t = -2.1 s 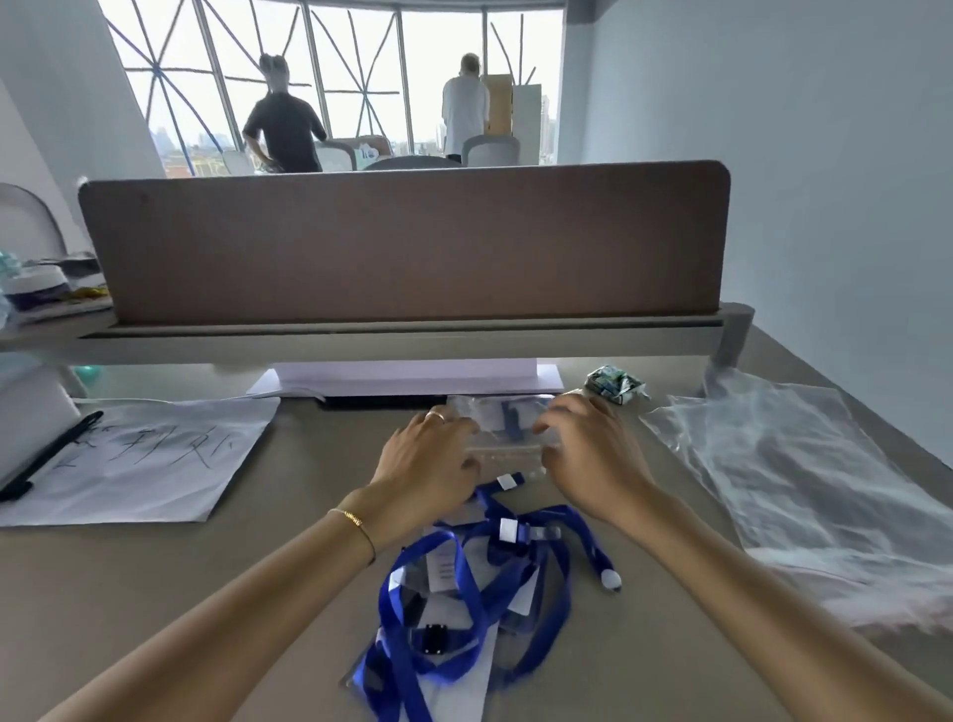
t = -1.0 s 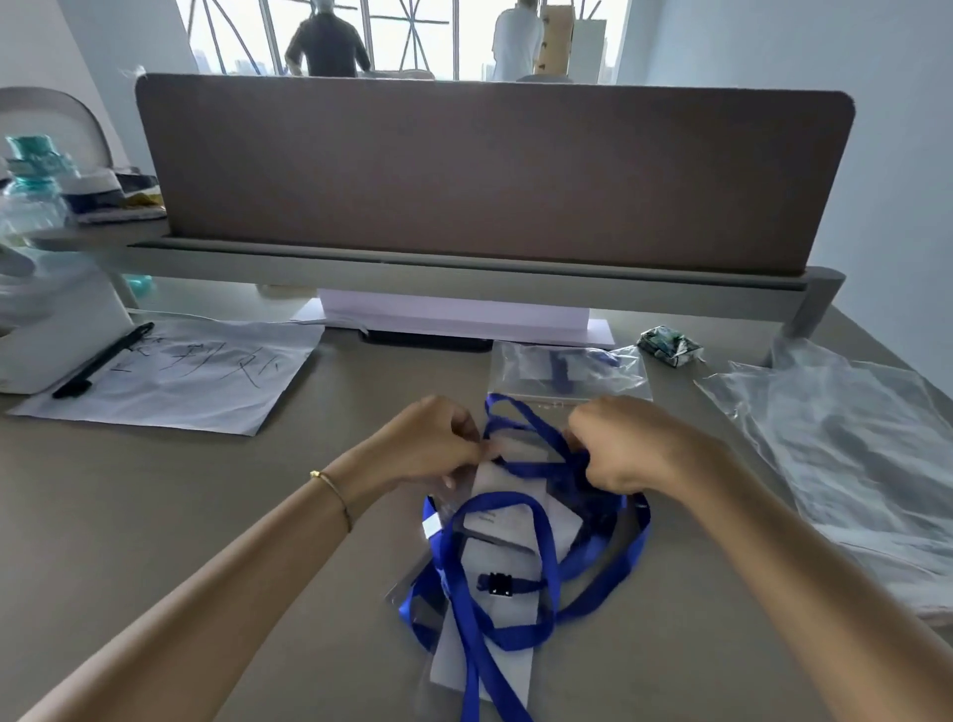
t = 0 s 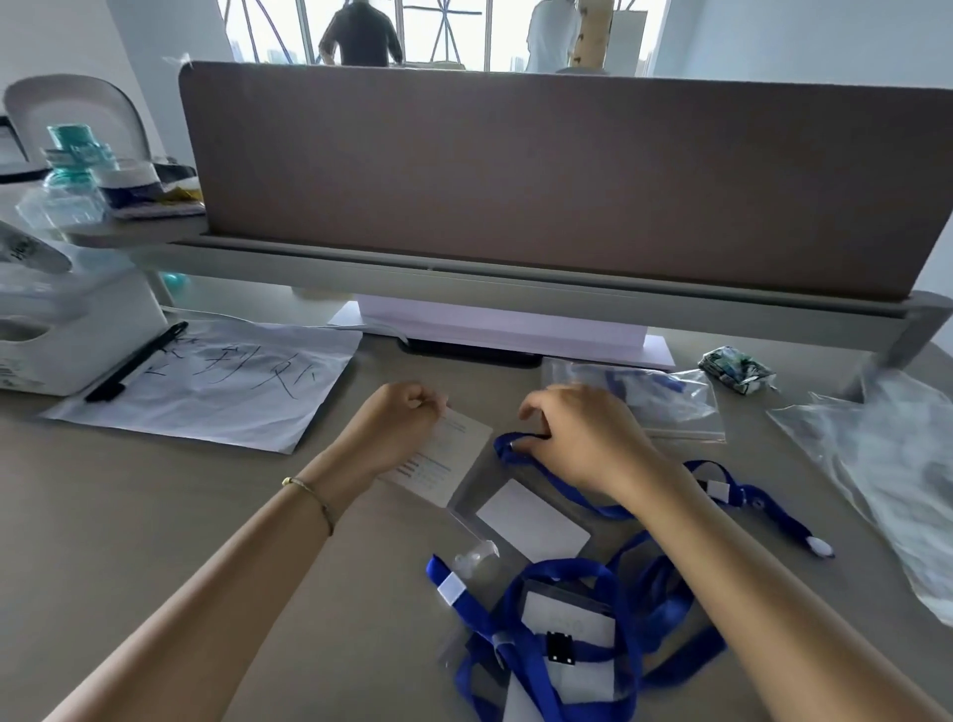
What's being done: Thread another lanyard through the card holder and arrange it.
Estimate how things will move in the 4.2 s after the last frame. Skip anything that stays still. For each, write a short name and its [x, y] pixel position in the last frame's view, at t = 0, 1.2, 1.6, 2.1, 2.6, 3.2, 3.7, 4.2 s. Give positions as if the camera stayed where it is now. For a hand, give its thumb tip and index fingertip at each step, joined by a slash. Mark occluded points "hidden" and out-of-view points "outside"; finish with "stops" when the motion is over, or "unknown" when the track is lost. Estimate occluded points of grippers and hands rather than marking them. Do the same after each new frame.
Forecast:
clear card holder with printed card: [439, 456] [498, 422] [509, 423] [494, 389] [486, 371] [464, 344] [490, 415] [486, 501]
blue lanyard with black clip: [573, 488] [601, 486] [605, 473] [591, 467] [567, 465] [535, 455] [490, 431] [528, 448]
left hand: [444, 391]/[452, 411] [498, 412]/[497, 412] [495, 444]/[505, 417] [481, 390]/[481, 327] [474, 377]/[497, 354] [430, 343]/[442, 340] [468, 392]/[482, 393] [497, 441]/[500, 460]
right hand: [511, 435]/[520, 413] [506, 390]/[520, 437] [523, 380]/[520, 407] [538, 362]/[525, 383] [519, 372]/[510, 403] [492, 403]/[497, 446] [511, 417]/[505, 439] [506, 410]/[562, 423]

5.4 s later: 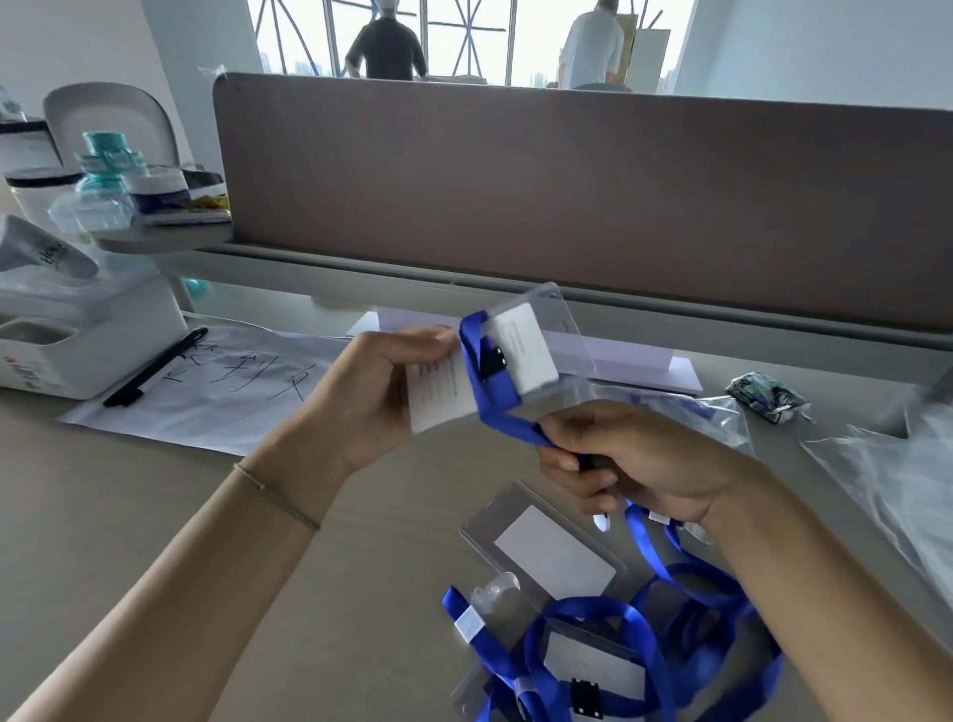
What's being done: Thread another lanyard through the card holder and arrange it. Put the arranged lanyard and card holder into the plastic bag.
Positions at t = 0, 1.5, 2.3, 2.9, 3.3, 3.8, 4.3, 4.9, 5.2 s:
clear card holder with printed card: [491, 362] [511, 393] [530, 376] [721, 476] outside outside outside outside outside
blue lanyard with black clip: [499, 399] [515, 391] [524, 365] [722, 446] outside outside outside outside outside
clear zip bag with red seal: [901, 491] [901, 491] [901, 491] [901, 491] [901, 491] [901, 491] outside outside outside
left hand: [459, 348]/[471, 347] [471, 382]/[445, 400] [495, 366]/[481, 400] [622, 477]/[639, 490] outside outside outside outside outside
right hand: [532, 427]/[575, 471] [521, 399]/[526, 415] [540, 381]/[539, 419] [765, 460]/[755, 509] outside outside outside outside outside

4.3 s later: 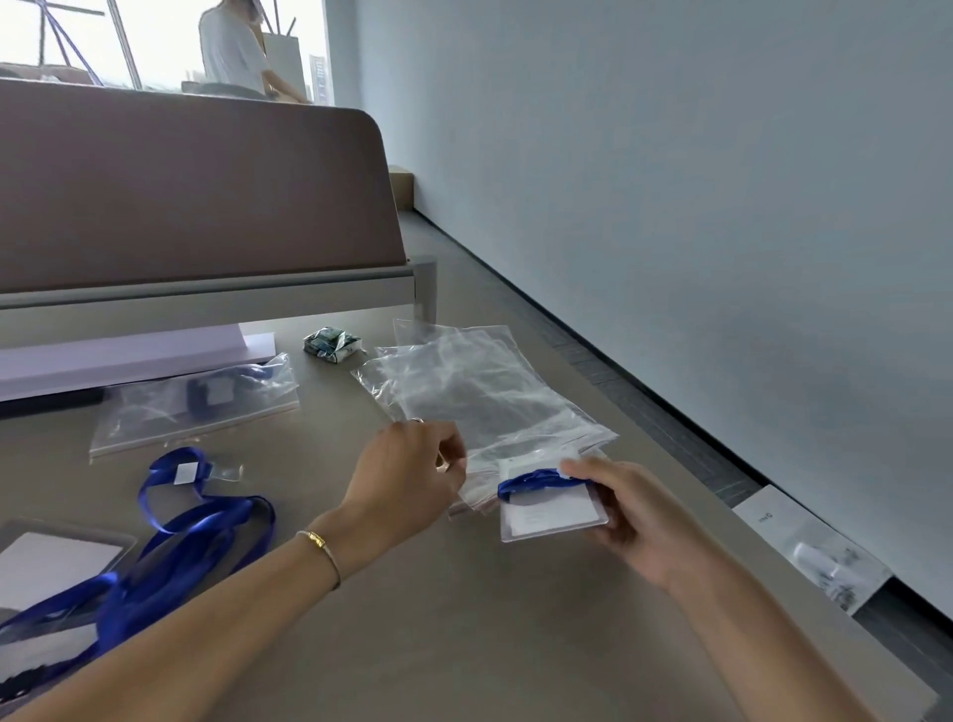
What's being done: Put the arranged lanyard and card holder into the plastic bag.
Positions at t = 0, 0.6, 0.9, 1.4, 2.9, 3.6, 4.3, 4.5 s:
clear card holder with printed card: [551, 505] [517, 468] [516, 461] [524, 434] [363, 546] [409, 549] [409, 580] [409, 576]
blue lanyard with black clip: [539, 481] [519, 446] [515, 444] [509, 424] [394, 538] [440, 527] [424, 571] [424, 569]
clear zip bag with red seal: [479, 408] [469, 405] [473, 404] [487, 419] [391, 380] [425, 486] [422, 462] [420, 462]
left hand: [459, 458]/[461, 463] [475, 461]/[479, 459] [491, 476]/[494, 474] [467, 492]/[446, 452] [131, 147]/[182, 146] [390, 447]/[406, 446] [401, 496]/[405, 482] [394, 506]/[405, 480]
right hand: [550, 469]/[559, 479] [542, 444]/[545, 457] [535, 453]/[520, 470] [590, 466]/[600, 432] [571, 259]/[526, 183] [446, 436]/[426, 438] [417, 503]/[413, 491] [418, 513]/[413, 486]

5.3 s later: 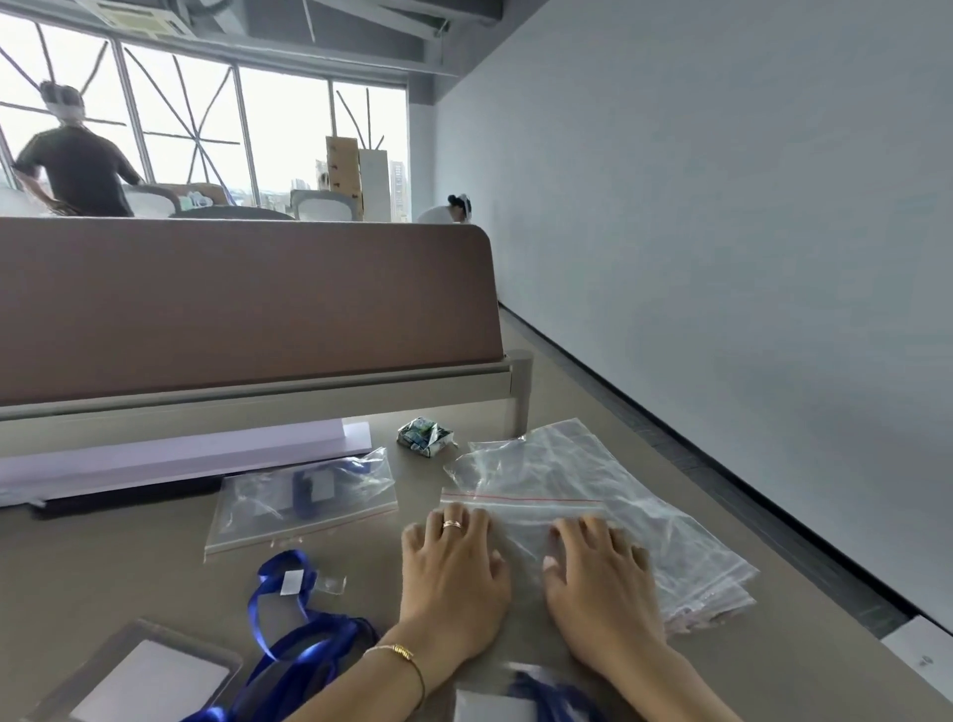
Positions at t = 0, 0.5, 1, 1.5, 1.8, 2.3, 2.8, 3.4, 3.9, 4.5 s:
clear zip bag with red seal: [526, 603] [512, 582] [487, 560] [469, 555] [465, 551] [453, 538] [452, 541] [457, 535] [458, 544] [461, 554]
left hand: [495, 545]/[490, 525] [449, 488]/[472, 464] [449, 488]/[469, 459] [448, 475]/[467, 436] [444, 494]/[460, 454] [444, 491]/[441, 460] [442, 482]/[452, 482] [443, 478]/[453, 473] [443, 485]/[452, 476] [461, 488]/[465, 481]
right hand: [544, 552]/[550, 524] [496, 486]/[491, 469] [465, 482]/[450, 488] [454, 476]/[446, 480] [442, 480]/[435, 482] [447, 508]/[445, 497] [447, 515]/[449, 505] [451, 486]/[454, 481] [469, 485]/[462, 486] [460, 484]/[456, 492]

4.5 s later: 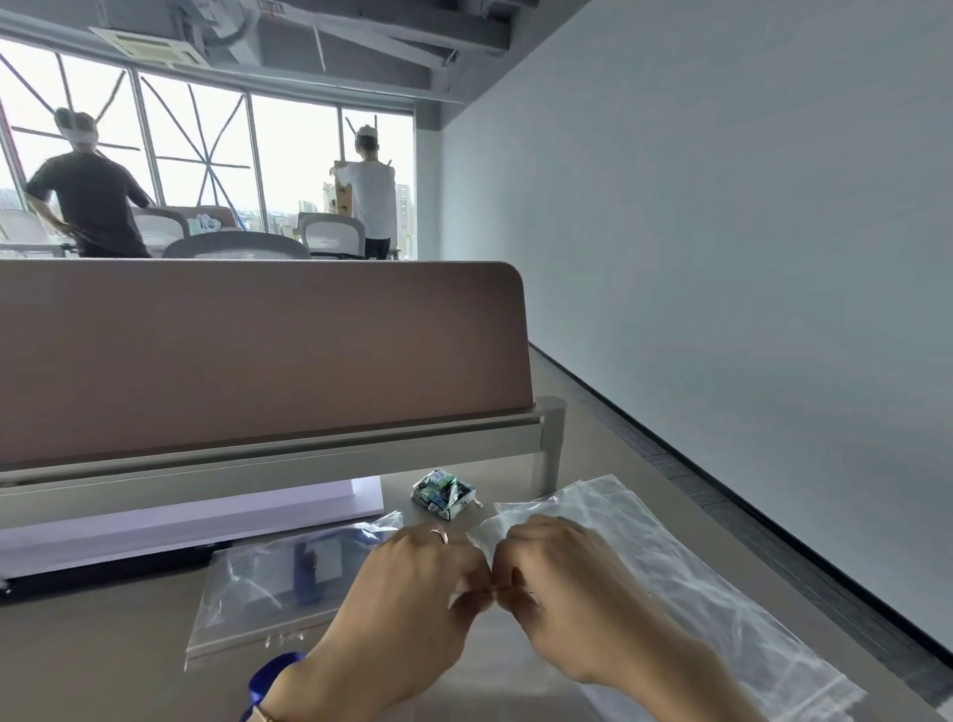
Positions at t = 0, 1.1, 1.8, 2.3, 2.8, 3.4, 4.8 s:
clear zip bag with red seal: [500, 677] [501, 673] [500, 691] [500, 689] [507, 689] outside outside
left hand: [498, 585]/[500, 573] [478, 576]/[481, 575] [468, 567]/[473, 573] [460, 561]/[465, 567] [465, 559]/[468, 562] [480, 559]/[510, 532] outside
right hand: [497, 582]/[491, 590] [499, 580]/[507, 576] [531, 576]/[545, 574] [546, 573]/[564, 570] [579, 561]/[570, 567] [576, 552]/[551, 527] outside

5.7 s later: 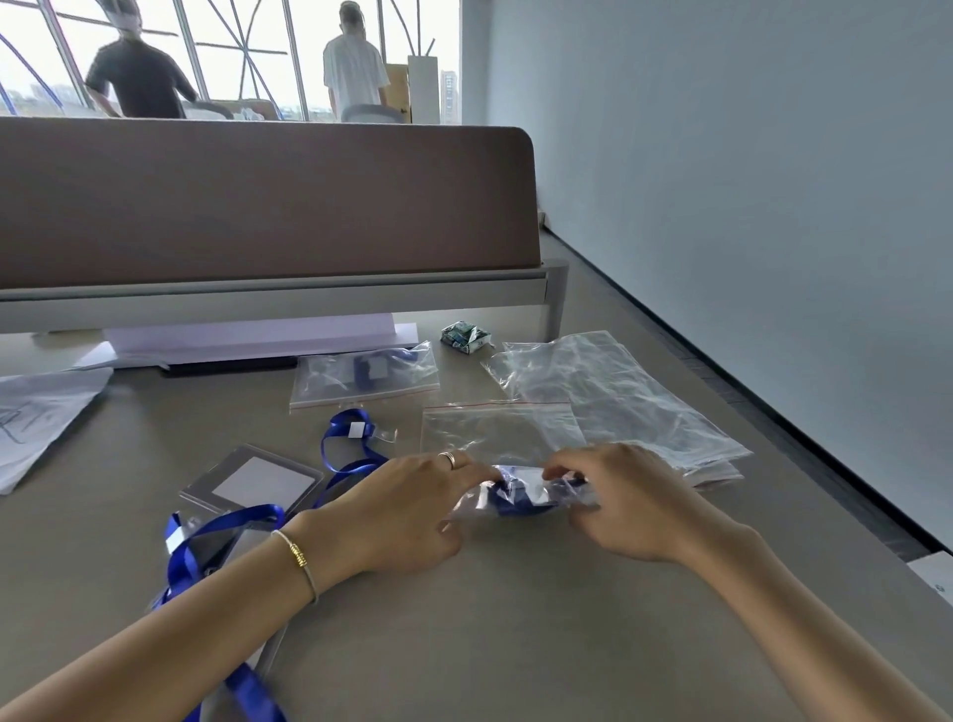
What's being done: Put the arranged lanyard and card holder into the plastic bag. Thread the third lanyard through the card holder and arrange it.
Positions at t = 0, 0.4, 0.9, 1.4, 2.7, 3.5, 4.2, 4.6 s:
clear card holder with printed card: [514, 490] [502, 453] [508, 457] [510, 459] [358, 360] [344, 371] stops
blue lanyard with black clip: [518, 496] [521, 444] [522, 449] [530, 446] [368, 348] [351, 360] stops
clear zip bag with red seal: [506, 462] [509, 455] [510, 454] [518, 460] [369, 359] [358, 369] stops
clear card holder with blank card: [259, 482] [259, 482] [259, 482] [259, 482] [259, 482] [276, 485] [266, 470] [266, 430]
blue lanyard with white clasp: [350, 447] [350, 447] [350, 447] [350, 447] [350, 447] [296, 485] [333, 482] [317, 465]
left hand: [456, 521]/[505, 471] [448, 450]/[464, 442] [466, 453]/[466, 402] [450, 436]/[471, 422] [312, 362]/[323, 343] [249, 507]/[282, 455] [274, 483]/[269, 433] [249, 426]/[251, 391]
right hand: [572, 505]/[543, 471] [554, 440]/[546, 431] [556, 442]/[548, 414] [556, 442]/[567, 421] [420, 355]/[401, 330] [331, 409]/[309, 414] [374, 442]/[379, 422] [367, 421]/[354, 405]

